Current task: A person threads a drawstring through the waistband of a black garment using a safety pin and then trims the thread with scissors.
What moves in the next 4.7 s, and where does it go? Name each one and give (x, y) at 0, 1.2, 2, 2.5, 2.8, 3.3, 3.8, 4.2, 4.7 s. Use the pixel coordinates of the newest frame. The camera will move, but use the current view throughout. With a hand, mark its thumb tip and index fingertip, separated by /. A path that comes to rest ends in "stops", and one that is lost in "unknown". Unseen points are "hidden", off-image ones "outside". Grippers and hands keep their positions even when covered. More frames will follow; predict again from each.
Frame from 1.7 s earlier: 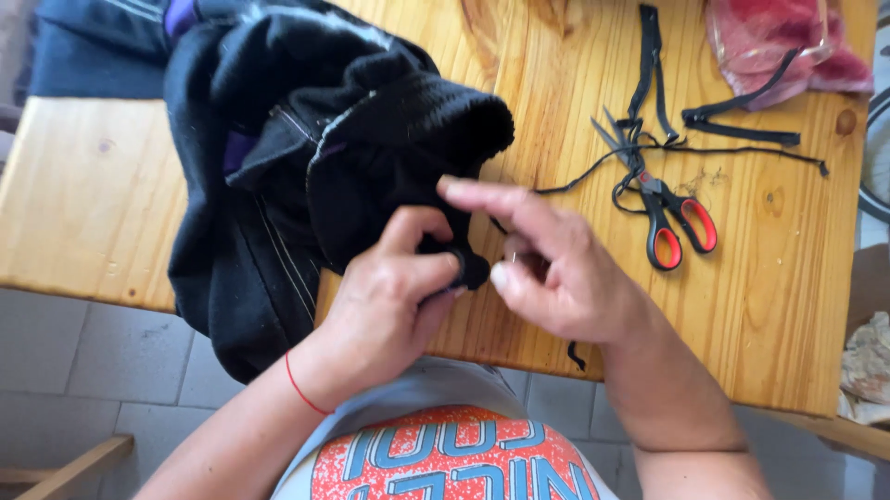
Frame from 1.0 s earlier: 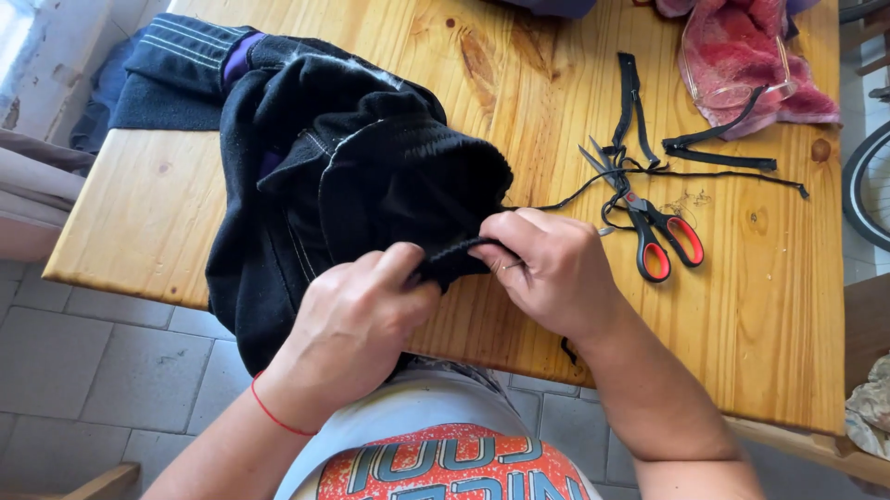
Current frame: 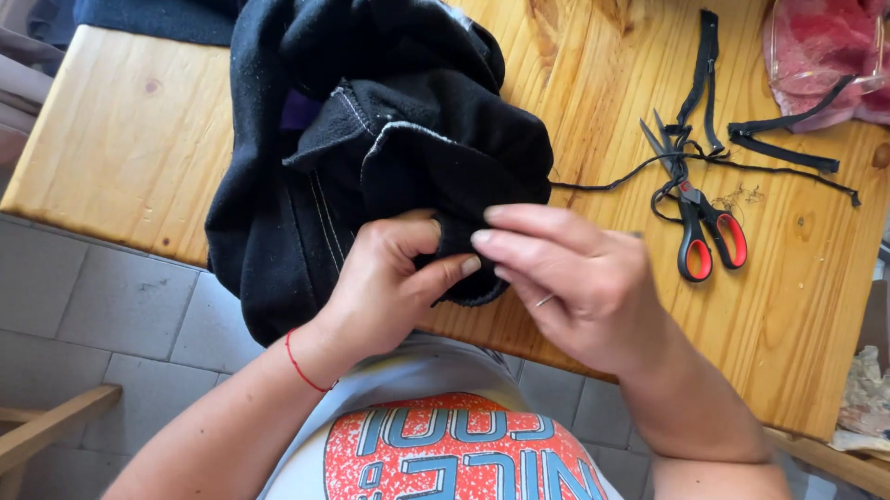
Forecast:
black garment with purple patch: (369, 160) (363, 140) (363, 94) (314, 119) (330, 140) (331, 157) (330, 161) (327, 162) (315, 169)
silver metal scissors: (563, 285) hidden (568, 160) (461, 132) (592, 147) (452, 172) (456, 182) (458, 186) (444, 233)
left hand: (478, 259)/(461, 275) (472, 208)/(480, 211) (453, 165)/(385, 185) (433, 239)/(377, 260) (320, 179)/(334, 207) (369, 219)/(366, 240) (365, 229)/(361, 244) (359, 232)/(348, 255) (333, 271)/(335, 305)
right hand: (506, 261)/(480, 241) (496, 233)/(485, 245) (534, 162)/(513, 143) (438, 143)/(397, 99) (454, 170)/(439, 161) (366, 195)/(371, 192) (378, 197)/(391, 198) (378, 202)/(391, 203) (399, 240)/(411, 236)

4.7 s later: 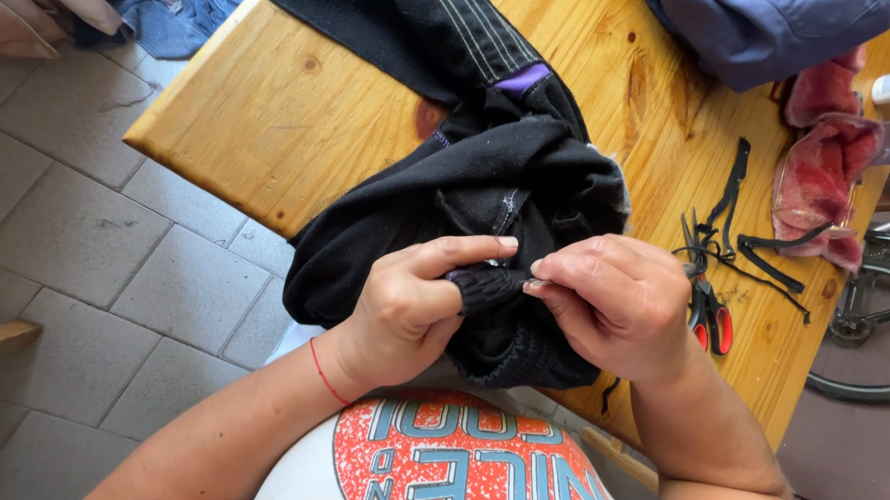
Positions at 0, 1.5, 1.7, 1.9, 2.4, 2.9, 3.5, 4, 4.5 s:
silver metal scissors: (577, 282) (586, 305) (589, 284) (586, 282) (619, 338) (627, 329) (634, 290) (640, 259) (621, 257)
left hand: (459, 288)/(445, 318) (472, 325)/(472, 309) (470, 325)/(484, 297) (468, 322)/(473, 308) (469, 316)/(476, 296) (464, 306)/(475, 282) (464, 269)/(469, 281) (452, 280)/(456, 300) (460, 285)/(456, 308)
right hand: (532, 277)/(538, 275) (536, 297)/(506, 281) (538, 284)/(498, 291) (537, 296)/(511, 298) (555, 341)/(557, 364) (541, 310)/(534, 278) (616, 247)/(627, 158) (589, 248)/(548, 206) (557, 277)/(527, 243)

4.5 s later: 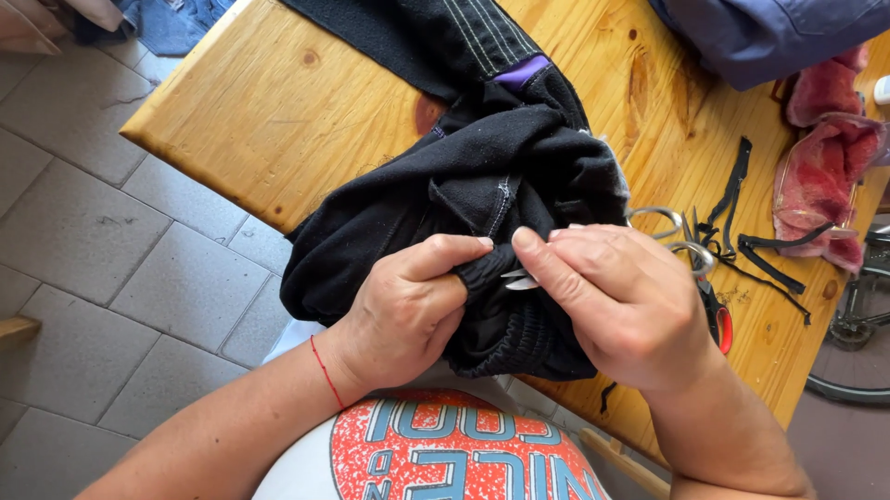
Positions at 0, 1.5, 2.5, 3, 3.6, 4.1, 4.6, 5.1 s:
silver metal scissors: (619, 254) (626, 224) (635, 223) (632, 224) (597, 235) (600, 237) (615, 232) (619, 232)
left hand: (457, 282)/(454, 306) (481, 307)/(492, 283) stops
right hand: (554, 274)/(524, 240) (542, 264)/(522, 263) stops

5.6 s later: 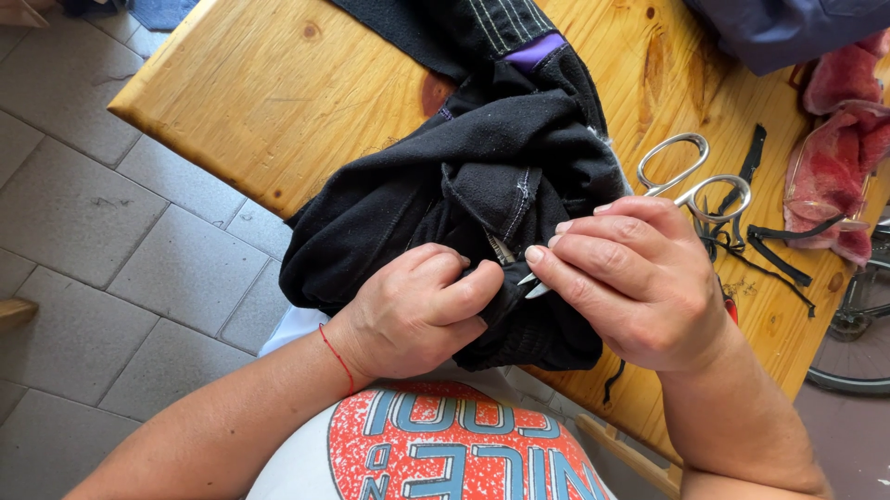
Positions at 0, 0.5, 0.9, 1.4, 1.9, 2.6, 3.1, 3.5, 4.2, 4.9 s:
black garment with purple patch: (466, 178) (467, 178) (466, 178) (477, 178) (495, 188) (483, 177) (480, 174) (481, 177) (467, 191) (467, 187)
silver metal scissors: (636, 222) (613, 237) (606, 245) (611, 311) (732, 265) (692, 150) hidden hidden (603, 187) (590, 167)
left hand: (485, 302)/(498, 276) (482, 304)/(497, 275) (481, 304)/(498, 275) (496, 316)/(460, 286) (498, 249)/(529, 247) (518, 298)/(518, 296) (485, 318)/(487, 325) (513, 266)/(497, 279) (480, 300)/(477, 296) (525, 311)/(481, 319)
right hand: (572, 275)/(532, 256) (580, 271)/(530, 261) (568, 277)/(528, 271) (469, 413)/(502, 288) (649, 228)/(652, 216) (608, 100)/(611, 109) (654, 89)/(650, 92) (645, 103)/(649, 75) (546, 165)/(550, 173) (506, 164)/(510, 153)

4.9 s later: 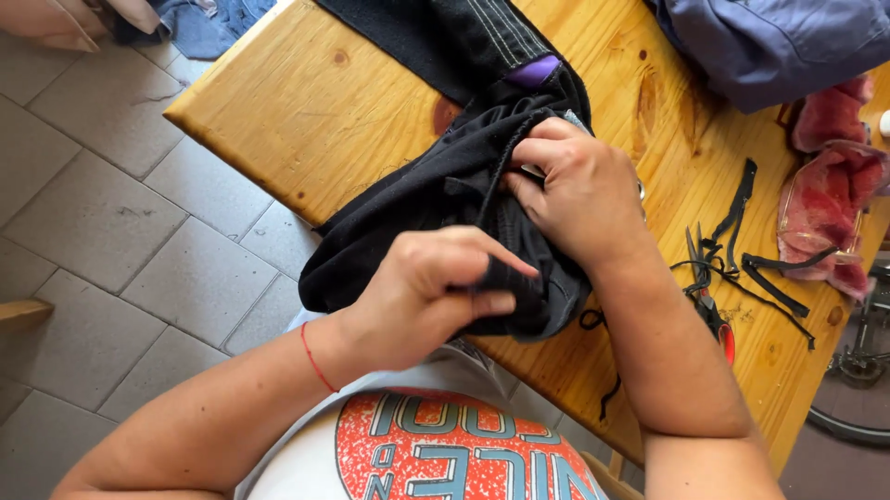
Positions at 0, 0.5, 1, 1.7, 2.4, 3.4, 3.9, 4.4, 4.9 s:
silver metal scissors: (584, 181) (598, 262) (566, 265) (573, 271) (580, 277) (598, 271) (594, 271) (601, 268) (573, 282)
left hand: (519, 300)/(478, 309) (499, 249)/(473, 273) (501, 255)/(440, 267) (503, 254)/(439, 262) (506, 262)/(451, 275) (510, 267)/(458, 278) (510, 266)/(455, 276) (510, 269)/(455, 276) (509, 267)/(444, 271)
right hand: (508, 176)/(512, 166) (517, 252)/(519, 223) (539, 230)/(523, 237) (563, 257)/(575, 211) (533, 240)/(536, 245) (542, 239)/(542, 241) (520, 263)/(522, 235) (526, 245)/(540, 256) (522, 233)/(529, 239)

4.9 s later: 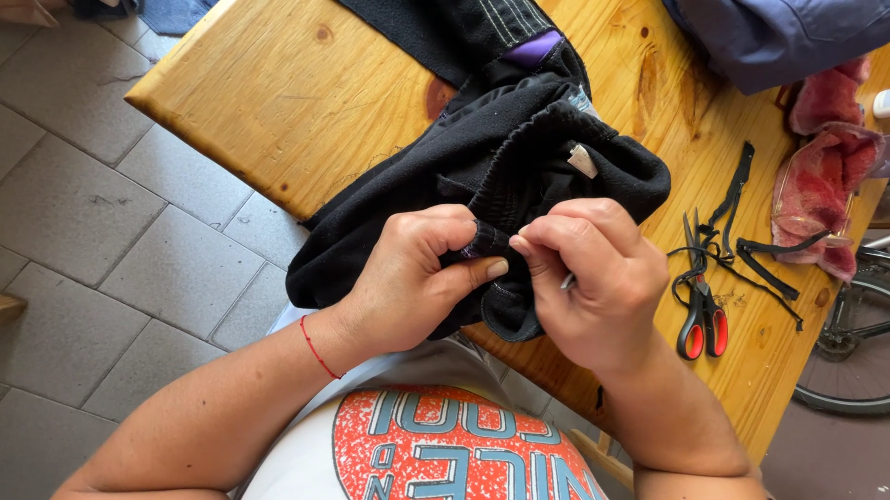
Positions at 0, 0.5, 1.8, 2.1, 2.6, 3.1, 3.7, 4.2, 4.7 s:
silver metal scissors: (577, 281) hidden (631, 275) (630, 275) (628, 274) (604, 267) (595, 265) stops
right hand: (523, 229)/(531, 235) (548, 243)/(609, 144) (530, 249)/(544, 250) (528, 248)/(542, 250) (526, 247)/(538, 251) (523, 253)/(532, 252) (525, 254)/(532, 247) (533, 256)/(533, 245) (529, 253)/(523, 245)

